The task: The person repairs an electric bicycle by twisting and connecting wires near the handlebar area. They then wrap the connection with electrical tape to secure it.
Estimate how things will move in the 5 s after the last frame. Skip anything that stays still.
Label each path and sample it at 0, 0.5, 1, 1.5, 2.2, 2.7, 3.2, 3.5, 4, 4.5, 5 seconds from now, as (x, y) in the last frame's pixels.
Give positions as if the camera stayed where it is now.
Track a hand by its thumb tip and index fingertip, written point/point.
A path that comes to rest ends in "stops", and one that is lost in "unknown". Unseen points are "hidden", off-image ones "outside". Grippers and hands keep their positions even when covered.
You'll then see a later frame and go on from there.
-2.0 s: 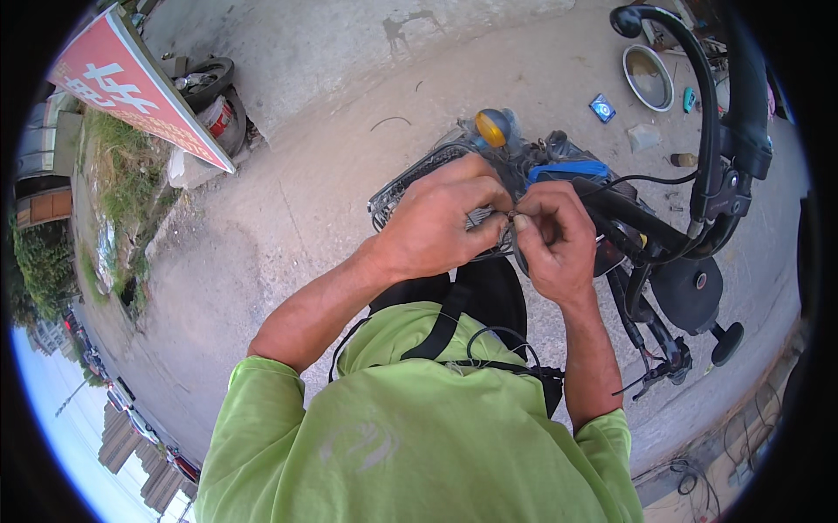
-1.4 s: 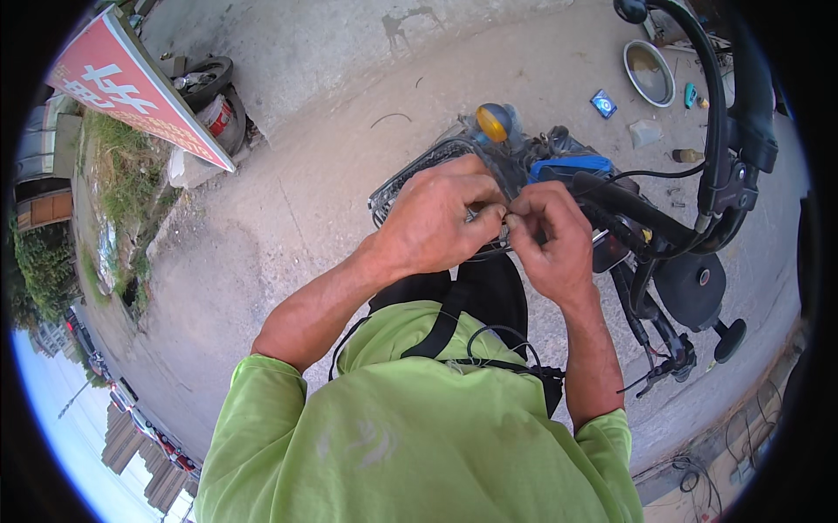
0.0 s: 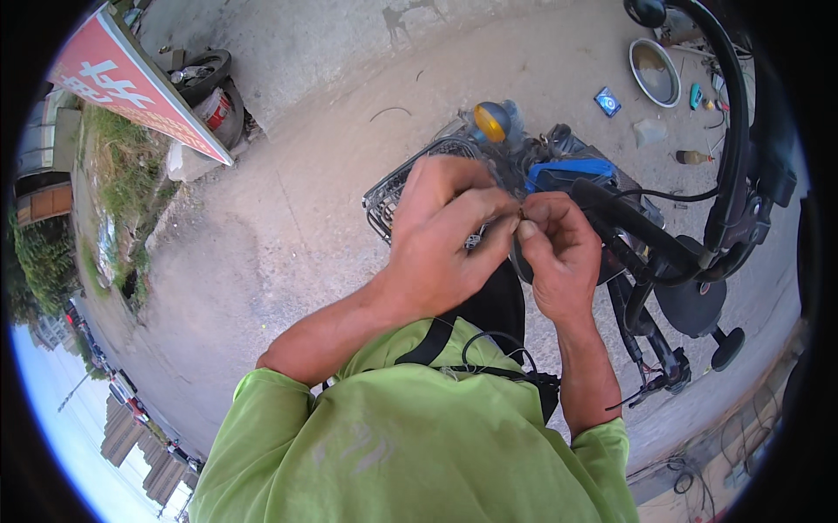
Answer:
left hand: (495, 221)/(504, 204) (499, 223)/(500, 214) (500, 222)/(493, 216) (504, 225)/(505, 214) (493, 223)/(487, 217) (500, 229)/(496, 224) (502, 225)/(504, 220) (498, 219)/(503, 214) (505, 220)/(506, 209) (498, 224)/(490, 214) (498, 226)/(492, 221)

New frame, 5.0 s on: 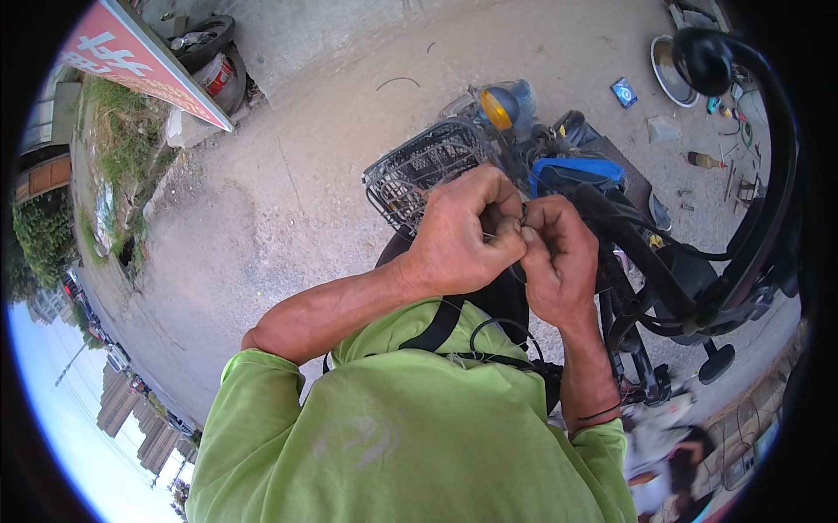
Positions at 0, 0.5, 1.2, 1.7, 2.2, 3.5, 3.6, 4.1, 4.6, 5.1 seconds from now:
bundle of thin electrical wires: (524, 221) (527, 208) (529, 221) (526, 228) (529, 229) (526, 222) (526, 222) (530, 236) (531, 238) (523, 236)
left hand: (504, 223)/(497, 217) (512, 214)/(522, 194) (512, 225)/(512, 211) (511, 226)/(511, 221) (515, 220)/(516, 216) (510, 223)/(512, 219) stops
right hand: (525, 232)/(530, 225) (540, 224)/(535, 215) (533, 225)/(536, 222) (533, 233)/(536, 226) (535, 241)/(539, 229) (525, 230)/(535, 218) (526, 230)/(536, 218) (532, 240)/(541, 230) (541, 239)/(544, 231) (520, 247)/(534, 234)

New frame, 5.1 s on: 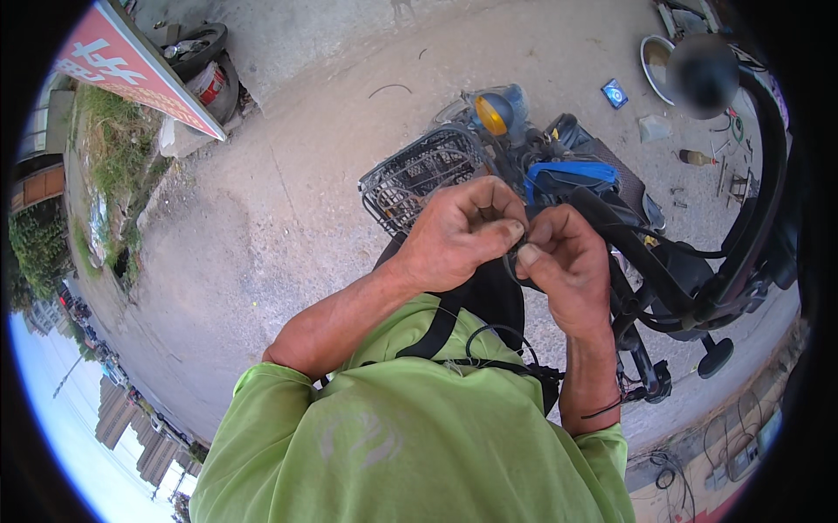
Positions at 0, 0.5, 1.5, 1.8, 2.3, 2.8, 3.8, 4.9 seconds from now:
bundle of thin electrical wires: (524, 239) (527, 240) (525, 214) (521, 222) (516, 226) (513, 229) (515, 214) (500, 209)
left hand: (514, 230)/(514, 226) (518, 231)/(518, 227) (508, 213)/(507, 205) (500, 227)/(504, 217) (497, 232)/(499, 221) (502, 223)/(498, 217) (498, 210)/(506, 199) (482, 216)/(483, 205)
right hand: (521, 251)/(534, 237) (522, 254)/(537, 246) (522, 228)/(536, 218) (520, 234)/(540, 223) (514, 238)/(535, 231) (512, 241)/(532, 233) (518, 230)/(526, 208) (505, 221)/(514, 212)

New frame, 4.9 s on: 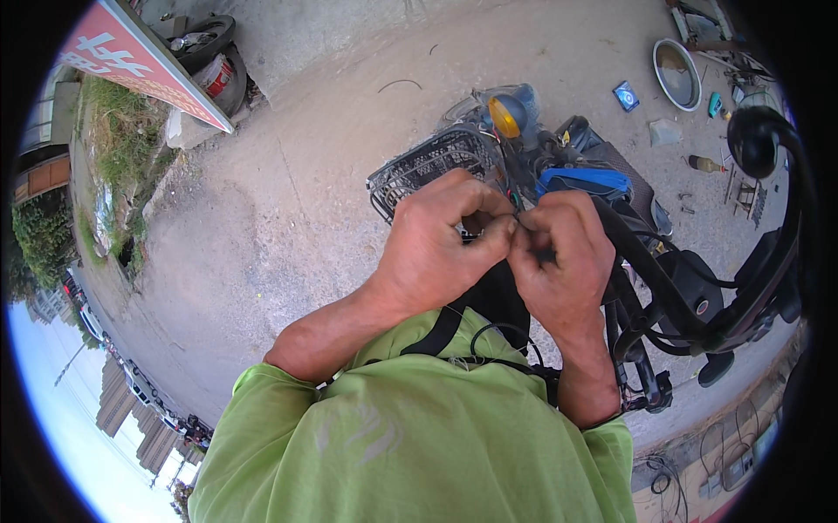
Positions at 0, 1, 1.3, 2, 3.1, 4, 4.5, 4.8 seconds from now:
bundle of thin electrical wires: (516, 217) (529, 222) (532, 219) (527, 220) (535, 240) (530, 238) (529, 247) (525, 272)
left hand: (497, 224)/(498, 213) (462, 164)/(461, 162) (507, 231)/(514, 218) (509, 229)/(507, 216) (513, 245)/(528, 229) (511, 246)/(511, 229) (507, 267)/(517, 249) (493, 276)/(503, 260)
right hand: (520, 229)/(530, 221) (526, 247)/(543, 241) (533, 229)/(548, 223) (530, 230)/(544, 212) (538, 244)/(543, 238) (531, 246)/(542, 234) (528, 249)/(541, 233) (524, 275)/(540, 260)

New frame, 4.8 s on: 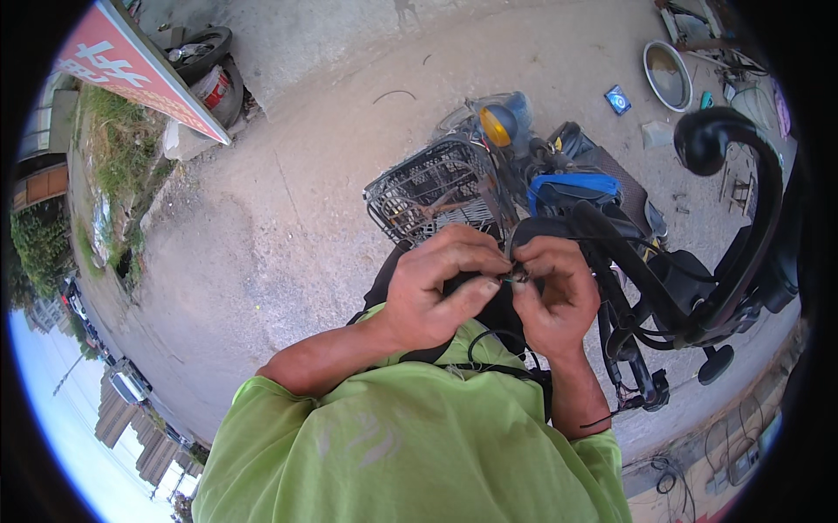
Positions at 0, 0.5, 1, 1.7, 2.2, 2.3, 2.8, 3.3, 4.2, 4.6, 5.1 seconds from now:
bundle of thin electrical wires: (517, 275) (535, 297) (528, 289) (509, 252) (514, 253) (512, 254) (512, 270) (510, 274) (517, 263) (526, 265) (542, 260)
left hand: (486, 279)/(495, 263) (461, 202)/(462, 197) (496, 149)/(478, 142) (505, 231)/(513, 221) (500, 250)/(508, 233) (499, 252)/(503, 236) (500, 268)/(506, 249) (498, 272)/(511, 254) (505, 254)/(506, 243) (511, 257)/(510, 249) (515, 266)/(519, 247)
right hand: (517, 278)/(532, 263) (534, 304)/(550, 290) (528, 294)/(543, 281) (516, 261)/(530, 253) (512, 261)/(523, 247) (512, 262)/(522, 247) (520, 273)/(529, 259) (518, 277)/(531, 264) (505, 275)/(531, 252) (515, 269)/(529, 253) (529, 263)/(540, 253)

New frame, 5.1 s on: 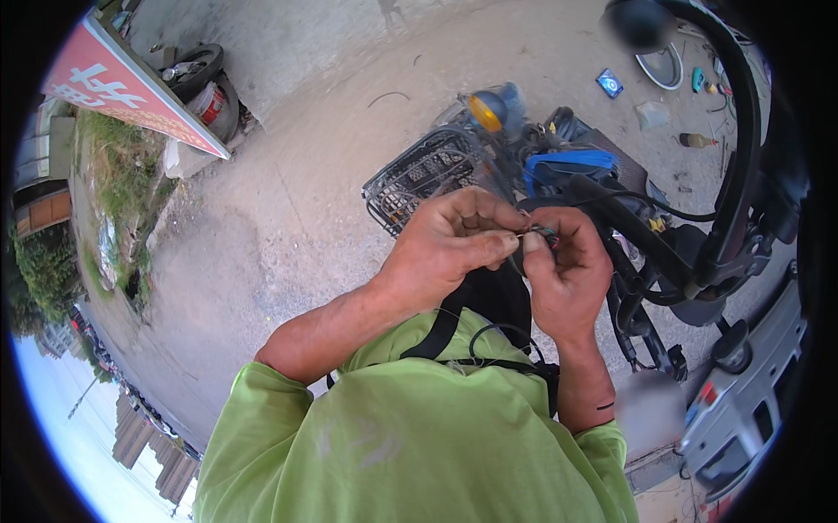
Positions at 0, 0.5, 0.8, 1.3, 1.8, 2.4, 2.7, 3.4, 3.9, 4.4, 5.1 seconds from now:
bundle of thin electrical wires: (540, 233) (542, 231) (548, 238) (539, 241) (537, 234) (535, 239) (538, 238) (527, 245) (537, 237) stops
left hand: (511, 240)/(515, 222) (494, 237)/(502, 222) (512, 232)/(531, 222) (513, 232)/(524, 218) (513, 229)/(528, 215) (508, 230)/(521, 214) (509, 235)/(522, 218) (501, 236)/(497, 234) (507, 228)/(522, 210) (507, 242)/(511, 224) (497, 221)/(496, 204)

